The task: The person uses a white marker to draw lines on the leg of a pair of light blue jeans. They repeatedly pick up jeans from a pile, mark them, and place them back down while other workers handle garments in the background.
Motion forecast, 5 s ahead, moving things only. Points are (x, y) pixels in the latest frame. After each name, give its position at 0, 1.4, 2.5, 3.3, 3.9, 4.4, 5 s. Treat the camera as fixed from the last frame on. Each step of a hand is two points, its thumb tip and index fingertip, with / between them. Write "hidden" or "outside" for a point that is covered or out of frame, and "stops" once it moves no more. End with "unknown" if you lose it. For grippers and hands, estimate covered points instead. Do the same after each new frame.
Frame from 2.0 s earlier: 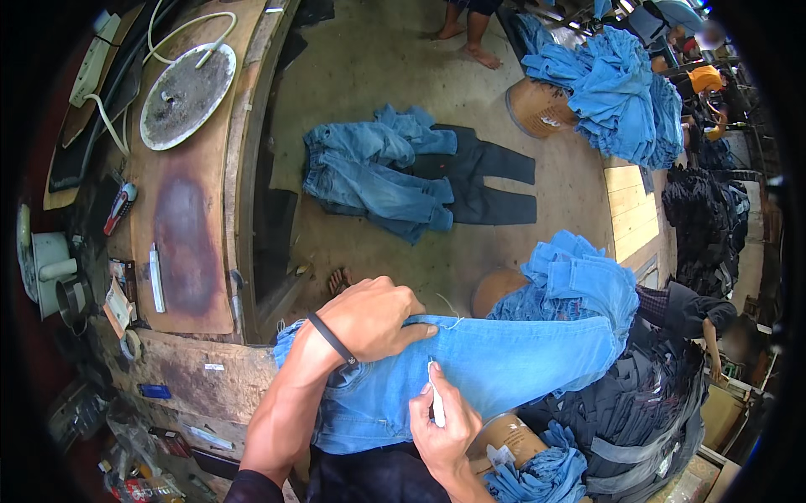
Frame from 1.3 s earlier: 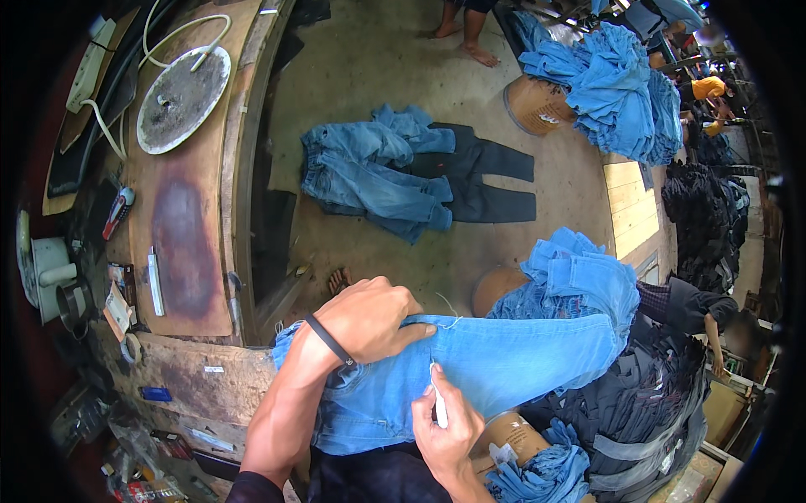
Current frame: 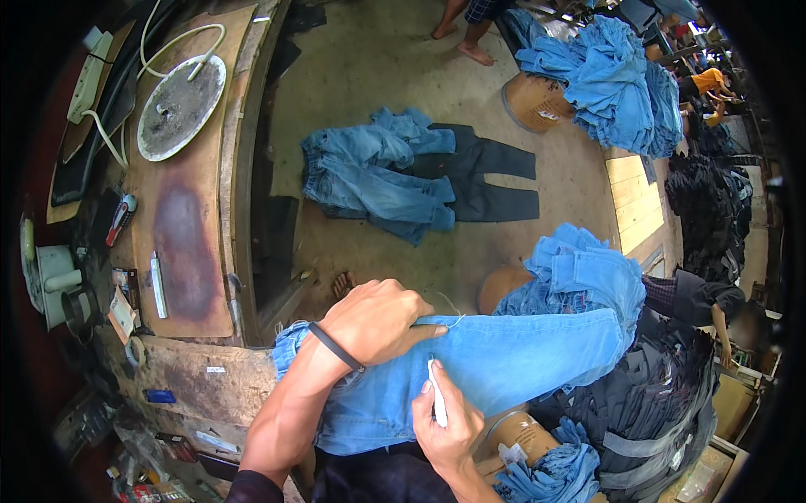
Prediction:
light blue jeans: (450, 365) (451, 368) (453, 363) (453, 361) (470, 354) (462, 367) (446, 366)
white marker tool: (437, 395) (441, 408) (445, 401) (447, 402) (571, 329) (580, 343) (492, 383)
left hand: (440, 334)/(419, 320) (439, 335)/(418, 324) (435, 331)/(413, 324) (436, 332)/(410, 324) (445, 384)/(427, 334) (375, 380)/(348, 317) (499, 325)/(476, 319)
right hand: (431, 384)/(438, 359) (431, 393)/(441, 372) (435, 390)/(445, 369) (436, 393)/(449, 371) (568, 328)/(575, 314) (575, 345)/(580, 337) (486, 373)/(498, 351)

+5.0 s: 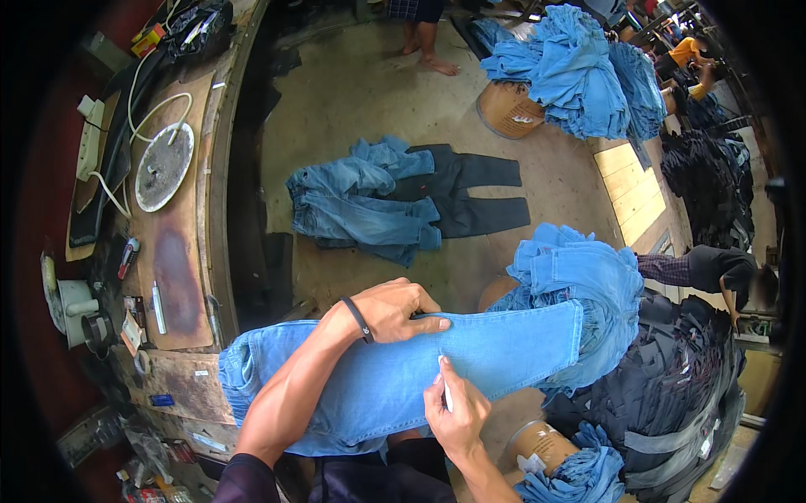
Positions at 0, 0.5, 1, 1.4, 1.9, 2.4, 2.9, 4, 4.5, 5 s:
white marker tool: (446, 386) (447, 405) (453, 387) (449, 384) (450, 389) (455, 402) (455, 398) (447, 390) (447, 405) (446, 400)
left hand: (446, 328)/(431, 326) (444, 316)/(415, 317) (447, 314)/(424, 315) stops
right hand: (443, 377)/(446, 353) (442, 395)/(445, 368) (447, 380)/(452, 359) (445, 382)/(447, 361) (447, 389)/(449, 367) (450, 391)/(453, 368) (451, 388)/(456, 367) (442, 388)/(445, 368) (440, 397)/(444, 377) (441, 394)/(443, 375)

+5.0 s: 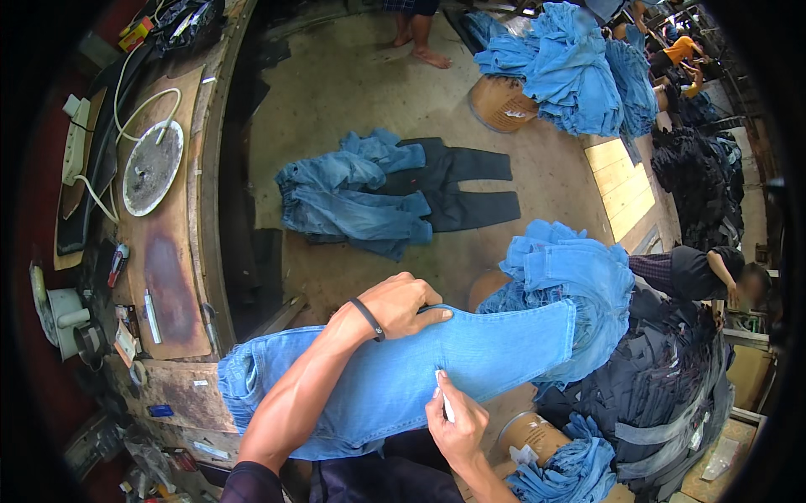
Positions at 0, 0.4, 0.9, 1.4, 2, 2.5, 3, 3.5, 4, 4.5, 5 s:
light blue jeans: (397, 375) (399, 368) (396, 355) (424, 349) (448, 344) (452, 347) (454, 343) (451, 347) (454, 347) (449, 345) (457, 347)
white marker tool: (446, 400) (482, 374) (470, 341) (474, 338) (484, 353) (480, 366) (476, 369) (488, 368) (470, 376) (500, 367) (491, 402)
left hand: (446, 316)/(423, 317) (387, 313)/(373, 301) (283, 377)/(266, 364) (335, 337)/(317, 320) (408, 370)/(415, 365) (420, 374)/(429, 370) (440, 363)/(436, 358) (427, 380)/(430, 368) (426, 384)/(431, 367) (407, 382)/(419, 373) (405, 383)/(421, 377)
right hand: (441, 394)/(443, 376) (475, 379)/(476, 370) (464, 347)/(468, 337) (476, 348)/(473, 335) (467, 355)/(464, 362) (472, 360)/(467, 378) (465, 366)/(461, 370) (470, 362)/(472, 379) (443, 384)/(439, 381) (497, 359)/(490, 360) (478, 401)/(482, 398)

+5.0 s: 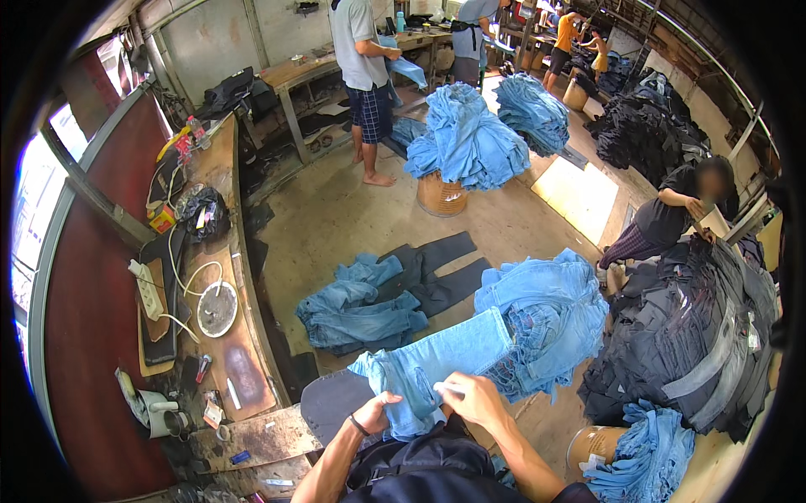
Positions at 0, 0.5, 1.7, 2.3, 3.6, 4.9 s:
light blue jeans: (426, 367) (423, 367) (424, 367) (424, 365) (389, 384) (392, 386)
white marker tool: (451, 389) (454, 376) (456, 379) (443, 390) (399, 395) (375, 406)
left hand: (398, 397)/(413, 395) (400, 398)/(412, 395) (402, 402)/(412, 401) (407, 402)/(415, 396) (360, 399)/(362, 392) (327, 404)/(358, 409)
right hand: (438, 388)/(446, 389) (441, 387)/(447, 384) (445, 381)/(455, 381) (432, 391)/(441, 391) (382, 393)/(392, 405) (371, 414)/(372, 402)

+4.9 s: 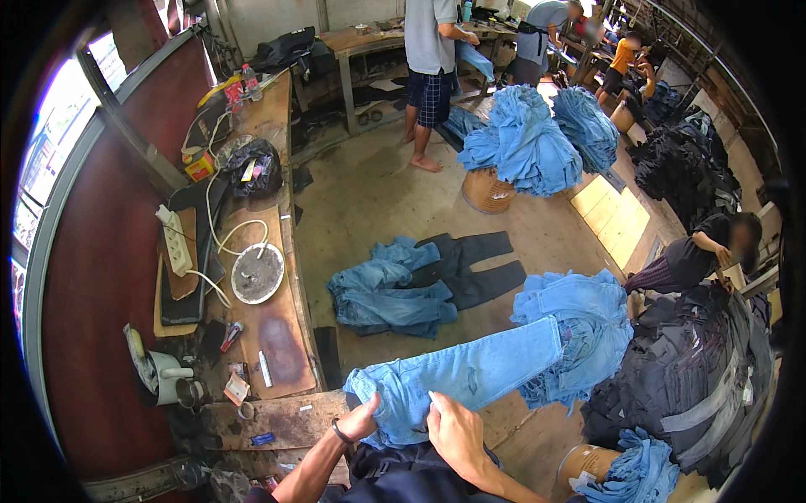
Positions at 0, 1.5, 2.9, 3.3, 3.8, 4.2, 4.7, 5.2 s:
white marker tool: (436, 401) (449, 375) (446, 396) (446, 382) (450, 370) (437, 386) (505, 360) (552, 337)
left hand: (373, 392)/(398, 398) (398, 397)/(403, 386) (368, 387)/(404, 394) (363, 379)/(402, 382) (364, 373)/(406, 378) (370, 366)/(411, 376) (365, 374)/(409, 379) (370, 402)/(381, 397)
right hand: (431, 408)/(433, 396) (430, 375)/(433, 388) (437, 395)/(443, 395) (429, 389)/(437, 388) (446, 373)/(449, 368) (429, 400)/(436, 379) (414, 410)/(423, 386) (543, 342)/(548, 334)

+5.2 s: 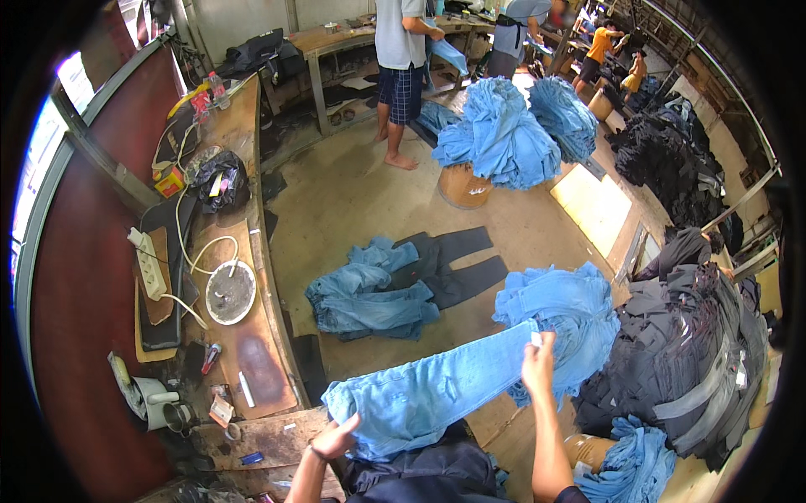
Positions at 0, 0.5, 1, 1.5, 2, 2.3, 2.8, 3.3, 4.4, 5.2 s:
light blue jeans: (422, 396) (425, 390) (504, 351) (472, 345) (423, 389) stops
white marker tool: (535, 340) (569, 316) (595, 276) (528, 333) (456, 399) (444, 410) (439, 409) (451, 424) (444, 409) (452, 414)
left hand: (353, 416)/(364, 409) (365, 406)/(358, 400) (443, 392)/(442, 389) (449, 380)/(442, 372) (352, 406)/(331, 396) (439, 343)/(419, 365) (437, 324)/(420, 327) (433, 321)/(417, 324) stops
right hand: (526, 345)/(531, 337) (555, 322)/(559, 319) (588, 268)/(587, 274) (525, 322)/(529, 313) (445, 406)/(452, 400) (445, 413)/(440, 397) (435, 403)/(427, 387) (444, 420)/(438, 405) (439, 407)/(435, 393) (445, 409)/(440, 395)

